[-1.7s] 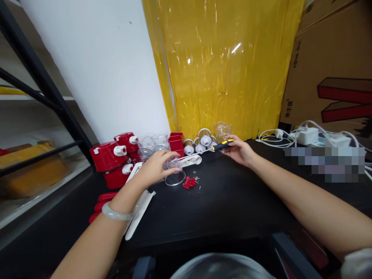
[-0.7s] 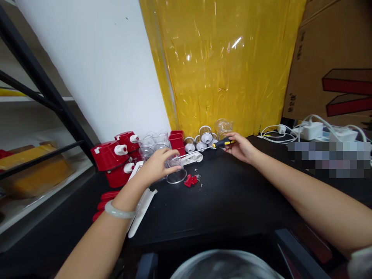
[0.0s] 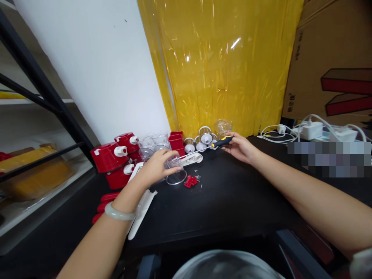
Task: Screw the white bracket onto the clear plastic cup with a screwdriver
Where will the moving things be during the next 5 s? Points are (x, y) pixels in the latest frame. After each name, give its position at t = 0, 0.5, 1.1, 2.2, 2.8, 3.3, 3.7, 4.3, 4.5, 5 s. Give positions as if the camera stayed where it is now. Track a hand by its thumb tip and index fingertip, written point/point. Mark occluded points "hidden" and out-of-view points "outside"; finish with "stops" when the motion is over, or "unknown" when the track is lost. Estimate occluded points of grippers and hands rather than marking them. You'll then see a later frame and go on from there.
right hand: (229, 143)/(228, 135) (223, 136)/(226, 137) (224, 139)/(227, 136) (223, 137)/(226, 138) (223, 138)/(226, 138) (223, 135)/(226, 139) (225, 133)/(226, 139) (227, 131)/(226, 139) (225, 133)/(227, 140) (225, 134)/(227, 136)

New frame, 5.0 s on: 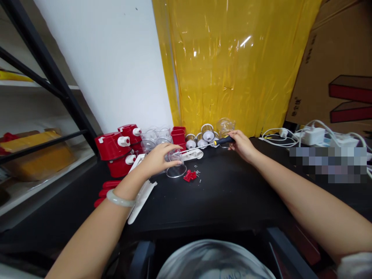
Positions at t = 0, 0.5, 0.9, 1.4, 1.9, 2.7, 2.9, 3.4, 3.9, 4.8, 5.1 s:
right hand: (227, 133)/(229, 136) (228, 131)/(230, 138) (228, 133)/(230, 135) (228, 132)/(229, 138) (231, 132)/(231, 135) (229, 131)/(230, 136) (228, 135)/(230, 134) (227, 132)/(230, 137) (230, 131)/(230, 136) (228, 136)/(229, 136) (233, 129)/(230, 137)

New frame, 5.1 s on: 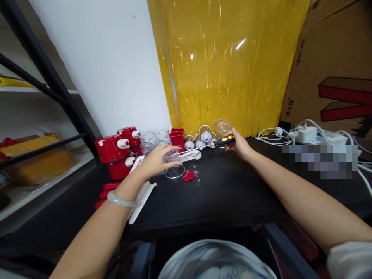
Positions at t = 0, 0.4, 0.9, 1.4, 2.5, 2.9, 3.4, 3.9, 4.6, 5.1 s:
clear plastic cup: (174, 163) (174, 163) (173, 161) (172, 160) (165, 149) (164, 145) (166, 148) (166, 147) (168, 125) (175, 96)
black and yellow screwdriver: (212, 144) (212, 144) (212, 144) (212, 145) (213, 151) (214, 148) (214, 147) (214, 145) (213, 143) (220, 129)
left hand: (180, 163)/(180, 150) (180, 163)/(180, 149) (179, 166)/(178, 145) (171, 169)/(169, 146) (165, 157)/(170, 139) (164, 152)/(167, 133) (169, 157)/(169, 133) (170, 157)/(165, 135) (169, 136)/(171, 111) (180, 101)/(148, 80)
right hand: (229, 129)/(227, 137) (225, 134)/(226, 137) (221, 136)/(225, 140) (220, 143)/(221, 139) (219, 155)/(218, 149) (220, 152)/(219, 146) (219, 152)/(219, 146) (218, 147)/(220, 142) (216, 149)/(216, 146) (220, 137)/(221, 137)

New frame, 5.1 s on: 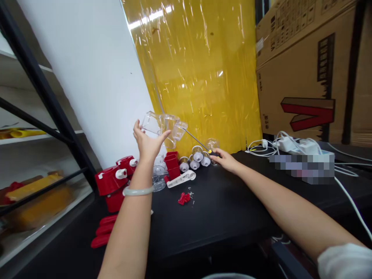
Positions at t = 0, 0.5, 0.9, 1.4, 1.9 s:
left hand: (169, 132)/(142, 120) (168, 130)/(159, 129) (168, 132)/(164, 131) (174, 138)/(162, 135) (173, 139)/(161, 135)

